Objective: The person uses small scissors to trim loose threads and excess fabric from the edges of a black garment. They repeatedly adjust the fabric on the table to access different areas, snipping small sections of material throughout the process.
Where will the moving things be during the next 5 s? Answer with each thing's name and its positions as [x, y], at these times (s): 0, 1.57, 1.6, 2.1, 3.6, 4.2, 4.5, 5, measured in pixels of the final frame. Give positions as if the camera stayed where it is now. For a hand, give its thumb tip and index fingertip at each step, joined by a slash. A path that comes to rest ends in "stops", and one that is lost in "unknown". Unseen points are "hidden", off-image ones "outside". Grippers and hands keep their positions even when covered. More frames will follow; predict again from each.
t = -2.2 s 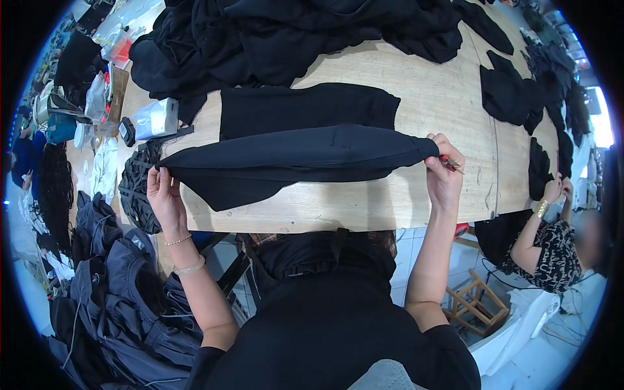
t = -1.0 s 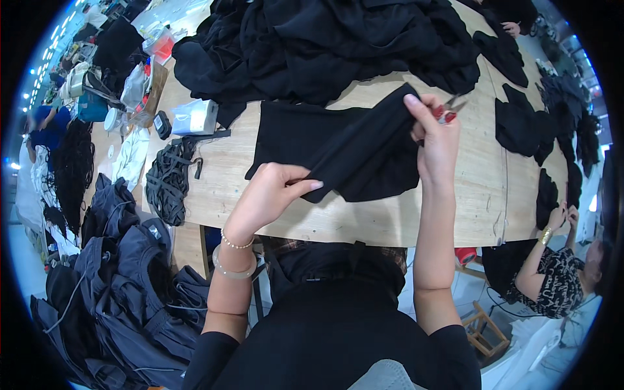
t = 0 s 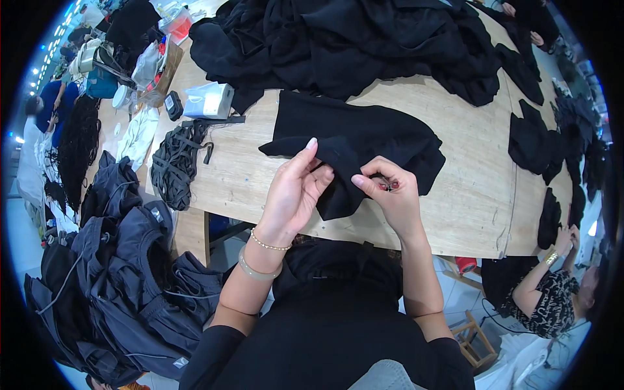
black garment piece: [349, 174] [352, 180] [352, 181] [355, 180] [345, 179] [330, 195] [326, 197] [321, 201]
small red-handled scissors: [386, 183] [379, 169] [379, 170] [380, 168] [379, 158] [344, 179] [340, 174] [319, 175]
left hand: [311, 141]/[328, 147] [344, 157]/[341, 146] [345, 158]/[341, 147] [344, 159]/[342, 147] [307, 147]/[309, 145] [296, 189]/[294, 176] [290, 182]/[290, 180] [291, 179]/[290, 181]
right hand: [354, 179]/[362, 179] [386, 166]/[387, 170] [384, 168]/[385, 170] [382, 165]/[383, 165] [372, 166]/[381, 154] [337, 186]/[345, 175] [334, 183]/[341, 167] [321, 178]/[327, 173]

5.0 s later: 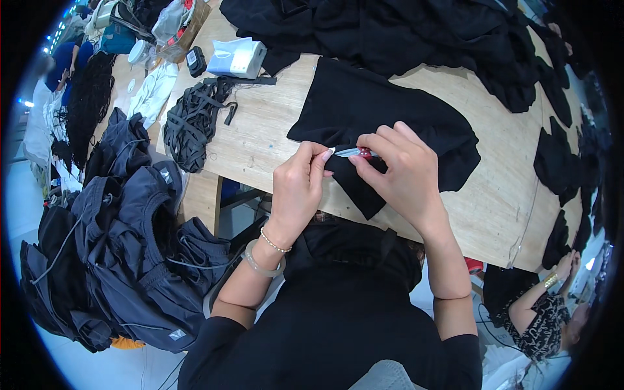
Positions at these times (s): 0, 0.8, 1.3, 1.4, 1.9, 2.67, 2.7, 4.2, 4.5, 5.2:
black garment piece: [357, 181] [358, 185] [364, 172] [366, 157] [375, 163] [381, 172] [381, 172] [386, 168] [384, 171] [385, 178]
small red-handled scissors: [361, 153] [359, 155] [400, 140] [390, 156] [408, 154] [420, 126] [419, 125] [428, 115] [427, 149] [415, 153]
left hand: [328, 152]/[326, 155] [331, 154]/[328, 156] [324, 147]/[325, 151] [334, 150]/[336, 154] [348, 154]/[350, 144] [364, 141]/[368, 132] [364, 139]/[366, 128] [383, 123]/[378, 120] [379, 125]/[378, 127] [387, 136]/[385, 134]
right hand: [362, 156]/[370, 152] [362, 160]/[367, 151] [370, 152]/[382, 149] [359, 163]/[372, 153] [384, 154]/[389, 146] [401, 133]/[404, 126] [401, 131]/[406, 121] [406, 117]/[408, 115] [412, 145]/[416, 147] [396, 155]/[393, 155]

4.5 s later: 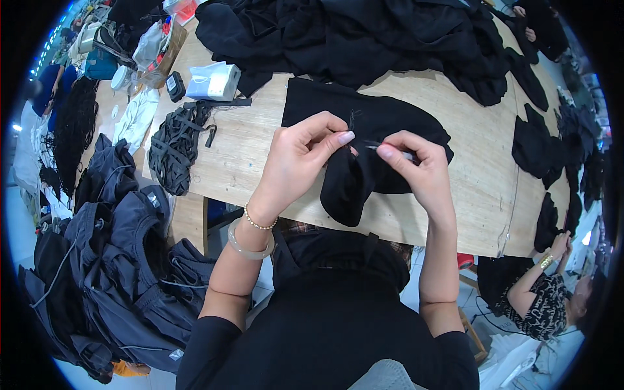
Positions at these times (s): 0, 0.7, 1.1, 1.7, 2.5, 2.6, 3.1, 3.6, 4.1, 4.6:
black garment piece: [355, 177] [356, 183] [357, 186] [355, 187] [351, 187] [351, 184] [356, 180] [357, 169] [353, 176] [359, 163]
small red-handled scissors: [395, 152] [383, 157] [386, 162] [387, 161] [377, 161] [381, 157] [380, 149] [385, 127] [385, 147] [389, 128]
left hand: [346, 135]/[346, 137] [354, 144]/[353, 143] [356, 147]/[355, 145] [356, 146]/[353, 147] [325, 128]/[332, 139] [293, 123]/[306, 131] [342, 167]/[342, 140] [333, 152]/[338, 152] [317, 124]/[322, 130] [216, 112]/[214, 106]
right hand: [379, 150]/[385, 151] [364, 161]/[363, 161] [366, 166]/[367, 168] [365, 163]/[369, 164] [354, 174]/[357, 160] [354, 170]/[357, 159] [363, 154]/[361, 154] [371, 132]/[381, 146] [356, 160]/[363, 135] [369, 131]/[373, 141]

